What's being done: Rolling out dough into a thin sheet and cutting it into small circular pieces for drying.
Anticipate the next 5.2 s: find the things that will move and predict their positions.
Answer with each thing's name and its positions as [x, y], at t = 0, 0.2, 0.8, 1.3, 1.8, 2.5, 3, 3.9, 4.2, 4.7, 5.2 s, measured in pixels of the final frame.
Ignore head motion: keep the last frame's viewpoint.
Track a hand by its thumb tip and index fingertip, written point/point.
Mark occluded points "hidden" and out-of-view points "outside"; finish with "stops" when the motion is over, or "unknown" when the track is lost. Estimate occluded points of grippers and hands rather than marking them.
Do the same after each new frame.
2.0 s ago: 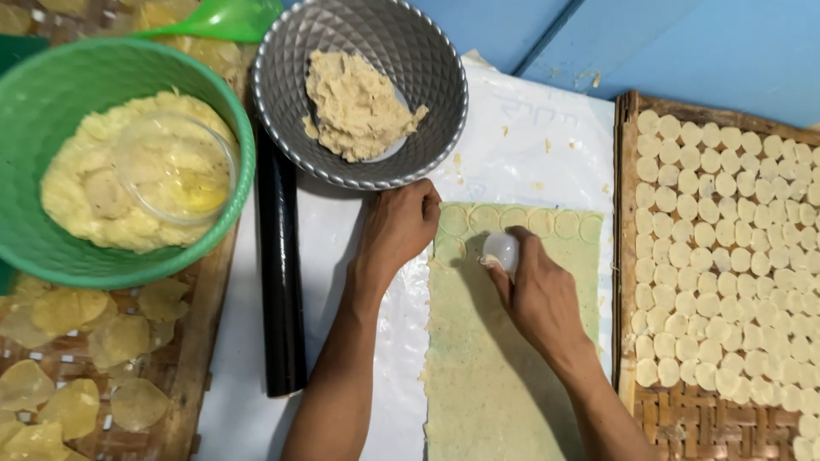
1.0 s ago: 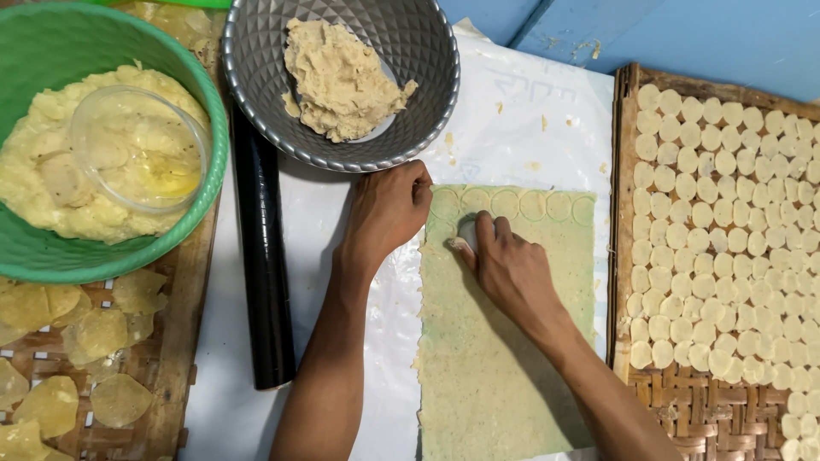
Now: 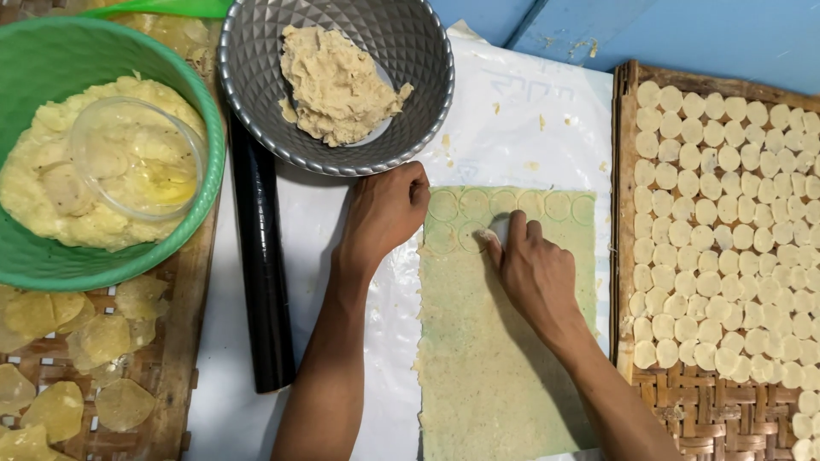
small translucent white round cutter: [500, 230] [494, 232] [497, 228] [549, 245] [532, 235] [523, 230] [566, 243] [554, 228] [559, 232] [584, 238] [582, 232]
right hand: [485, 240]/[512, 226] [484, 247]/[508, 225] [487, 244]/[509, 224] [535, 258]/[562, 229] [521, 243]/[543, 231] [514, 244]/[534, 229] [552, 256]/[578, 232] [544, 233]/[564, 231] [543, 240]/[564, 226] [575, 246]/[596, 230] [574, 237]/[594, 234]

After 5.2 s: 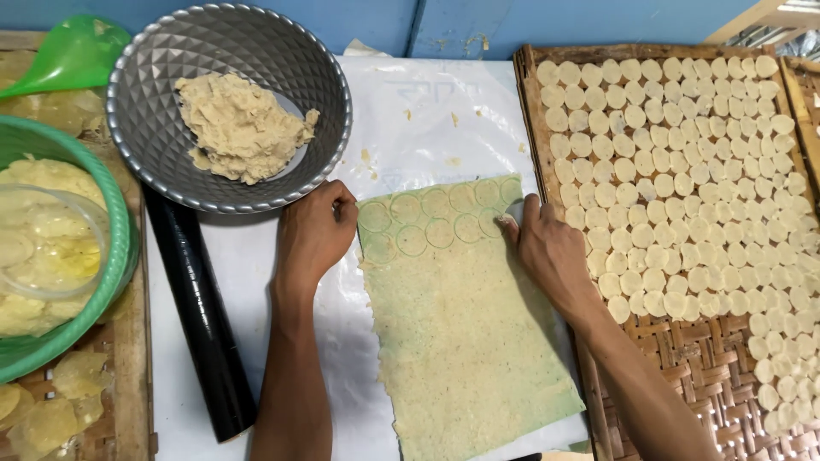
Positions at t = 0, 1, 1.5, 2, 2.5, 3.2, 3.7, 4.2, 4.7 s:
small translucent white round cutter: [515, 215] [530, 190] [425, 253] [381, 261] [381, 262] [419, 261] [416, 253] [444, 253] [453, 256]
left hand: [348, 209]/[350, 213] [350, 227]/[359, 220] [348, 215]/[362, 189] [349, 213]/[361, 191] stops
right hand: [508, 222]/[527, 215] [556, 177]/[521, 202] [419, 274]/[433, 237] [374, 274]/[404, 250] [378, 278]/[397, 248] [409, 275]/[431, 246] [408, 267]/[433, 243] [437, 270]/[451, 241] [445, 267]/[462, 242]

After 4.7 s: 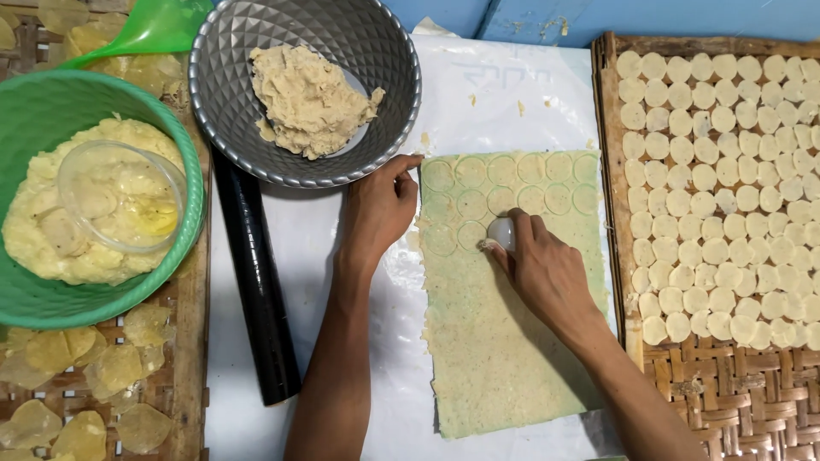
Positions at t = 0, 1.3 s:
small translucent white round cutter: [501, 234] [535, 230]
right hand: [492, 244]/[512, 221] [527, 241]/[551, 223]

